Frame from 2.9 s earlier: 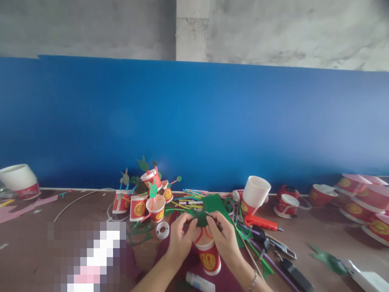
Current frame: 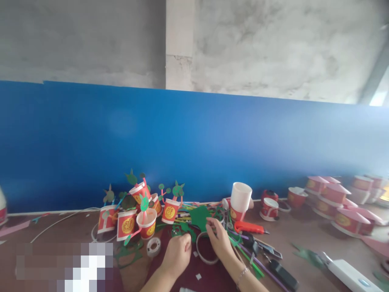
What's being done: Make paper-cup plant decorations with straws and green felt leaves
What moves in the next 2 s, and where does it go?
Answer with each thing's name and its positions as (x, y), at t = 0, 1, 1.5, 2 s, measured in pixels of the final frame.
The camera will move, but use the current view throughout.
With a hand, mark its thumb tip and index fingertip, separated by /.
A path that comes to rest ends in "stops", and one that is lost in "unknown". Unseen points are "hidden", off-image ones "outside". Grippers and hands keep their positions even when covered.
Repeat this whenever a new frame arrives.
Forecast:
empty red and white paper cup: (241, 197) (240, 197) (239, 197) (212, 193)
left hand: (184, 248)/(185, 252) (189, 244)/(183, 253) (189, 244)/(182, 251) (196, 240)/(186, 222)
right hand: (208, 226)/(206, 221) (247, 191)/(241, 187) (246, 191)/(244, 196) (220, 197)/(218, 200)

